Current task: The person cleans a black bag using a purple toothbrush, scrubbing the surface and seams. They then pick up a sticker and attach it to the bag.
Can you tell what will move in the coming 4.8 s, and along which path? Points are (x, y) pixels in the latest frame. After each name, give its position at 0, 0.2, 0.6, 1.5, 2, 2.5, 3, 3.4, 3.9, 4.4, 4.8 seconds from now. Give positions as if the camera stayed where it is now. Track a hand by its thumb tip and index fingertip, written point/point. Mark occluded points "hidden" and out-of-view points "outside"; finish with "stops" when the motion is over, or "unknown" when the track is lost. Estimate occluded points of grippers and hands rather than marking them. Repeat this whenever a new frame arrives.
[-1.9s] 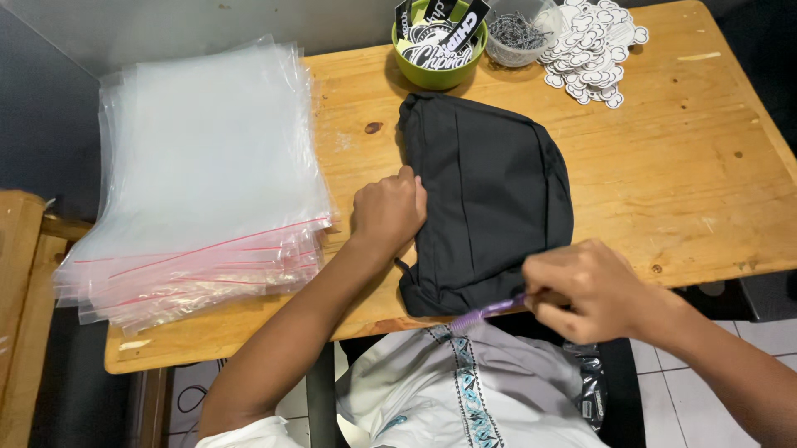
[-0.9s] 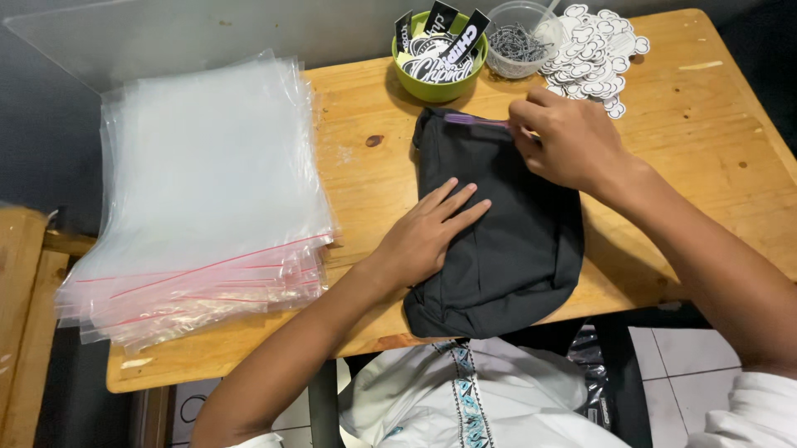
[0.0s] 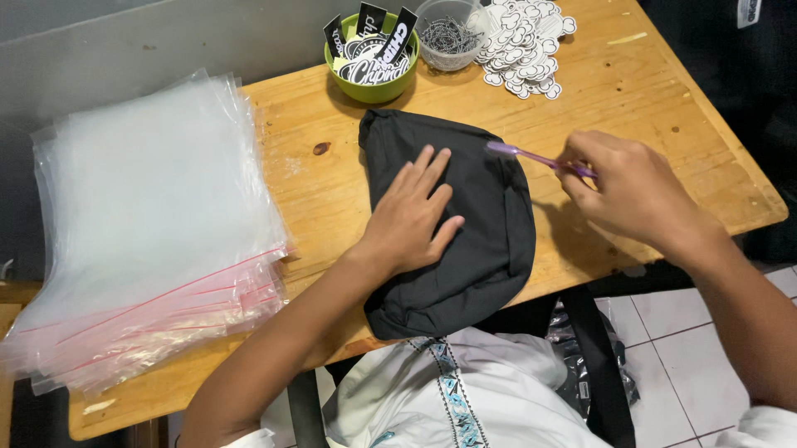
purple toothbrush: (545, 161) (505, 132) (451, 123) (558, 194) (550, 221) (547, 202) (499, 266) (482, 269) (512, 278) (531, 303) (520, 336)
left hand: (455, 222)/(441, 199) (461, 224)/(462, 177) stops
right hand: (568, 176)/(570, 173) (520, 144)/(521, 139) (472, 132)/(469, 125) (581, 221)/(581, 214) (559, 239)/(574, 223) (543, 245)/(551, 255) (522, 272)/(522, 269) (510, 268)/(507, 266) (520, 273)/(518, 272) (567, 325)/(550, 317) (553, 335)/(539, 331)

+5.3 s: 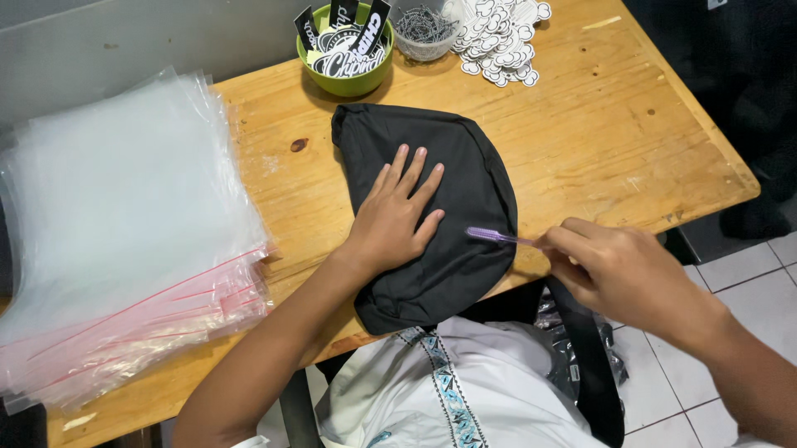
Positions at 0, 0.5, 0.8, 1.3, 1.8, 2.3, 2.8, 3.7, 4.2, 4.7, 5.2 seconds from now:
black fabric bag: (428, 217) (430, 210) (423, 213) (425, 204) (394, 202) (393, 204) (402, 195) (388, 204) stops
purple toothbrush: (524, 241) (528, 141) (451, 167) (334, 182) (437, 103) (558, 109) (609, 87) (611, 100) stops
left hand: (441, 214)/(443, 167) (442, 214)/(442, 166) (341, 182)/(365, 166) (252, 230)/(268, 228) (394, 212)/(405, 195) (442, 237)/(444, 222) (493, 255)/(497, 249) (496, 264)/(479, 270) (497, 259)/(498, 244) (492, 256)/(485, 238) (494, 256)/(486, 251)
right hand: (555, 264)/(553, 258) (547, 163)/(551, 158) (461, 198)/(476, 181) (369, 222)/(377, 198) (436, 167)/(450, 150) (566, 122)/(569, 115) (591, 113)/(611, 96) (501, 269)/(511, 233) (499, 268)/(498, 239) (502, 261)/(492, 222) (504, 242)/(486, 215)

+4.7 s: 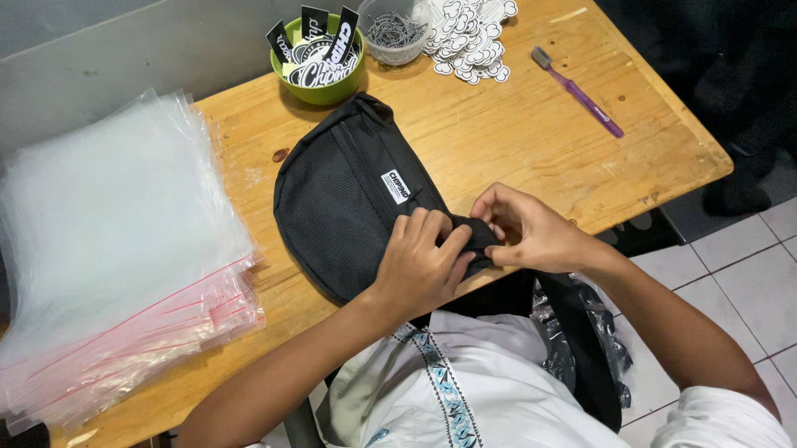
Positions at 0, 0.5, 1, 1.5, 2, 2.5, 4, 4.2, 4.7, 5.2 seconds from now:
skull-and-crossbones sticker tag: hidden hidden hidden hidden hidden hidden hidden outside (386, 195) (372, 180)
small metal ball chain: hidden hidden hidden hidden hidden hidden hidden hidden (384, 120) (394, 160)
left hand: (474, 251)/(466, 234) (475, 250)/(468, 247) (465, 238)/(462, 236) (467, 246)/(460, 230) (462, 246)/(464, 226) (359, 101)/(349, 84) (460, 101)/(459, 81) (450, 109)/(452, 100) (373, 184)/(384, 171) (351, 181)/(345, 178)
right hand: (487, 255)/(475, 218) (487, 237)/(468, 212) (477, 241)/(467, 218) (468, 240)/(473, 236) (480, 219)/(476, 213) (389, 23)/(387, 25) (460, 10)/(475, 5) outside (398, 131)/(389, 127) (399, 162)/(390, 159)

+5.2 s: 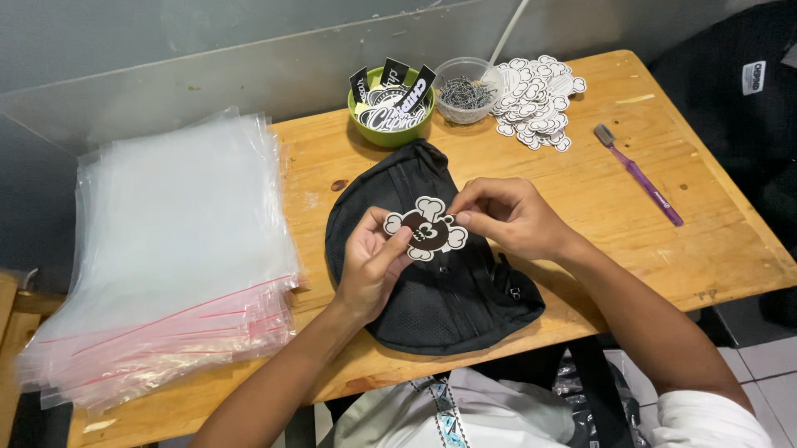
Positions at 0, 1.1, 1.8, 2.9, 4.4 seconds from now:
skull-and-crossbones sticker tag: (426, 229) (427, 231) (425, 234) (421, 233) (453, 292)
small metal ball chain: (452, 215) (446, 217) (445, 218) (448, 214) (492, 292)
left hand: (407, 227)/(400, 223) (409, 228)/(401, 226) (408, 228)/(397, 230) (409, 229)/(395, 232) (477, 293)/(483, 260)
right hand: (457, 217)/(449, 214) (454, 218)/(439, 215) (458, 220)/(453, 206) (460, 204)/(453, 201) (510, 277)/(499, 269)

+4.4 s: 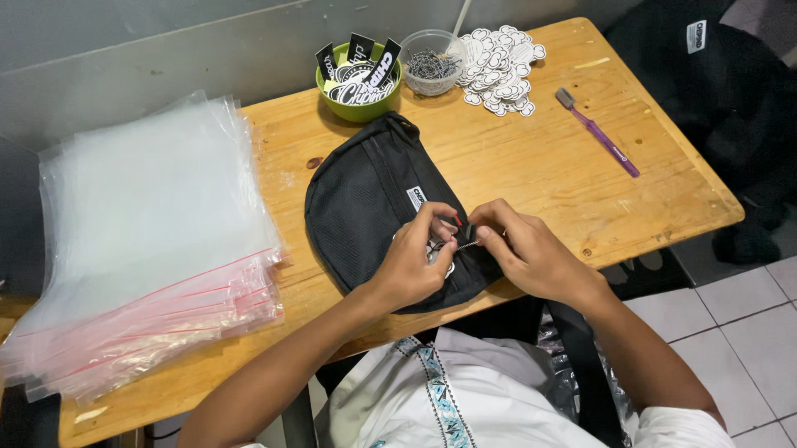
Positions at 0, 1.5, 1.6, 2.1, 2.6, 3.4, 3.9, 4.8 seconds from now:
skull-and-crossbones sticker tag: (430, 249) (409, 241) (409, 239) (409, 238) (410, 238) (409, 239) (408, 240) (434, 256)
small metal ball chain: (466, 245) (485, 244) (487, 242) (489, 240) (487, 241) (492, 249) (487, 251) (465, 256)
left hand: (452, 248)/(455, 216) (479, 243)/(480, 242) (479, 245)/(482, 244) (480, 253)/(484, 248) (481, 256)/(482, 251) (484, 248)/(483, 243) (482, 250)/(483, 246) (436, 248)/(446, 232)
right hand: (481, 229)/(471, 222) (490, 252)/(494, 244) (493, 249)/(493, 233) (501, 239)/(496, 223) (495, 242)/(494, 224) (501, 255)/(505, 247) (489, 256)/(497, 256) (494, 247)/(496, 250)

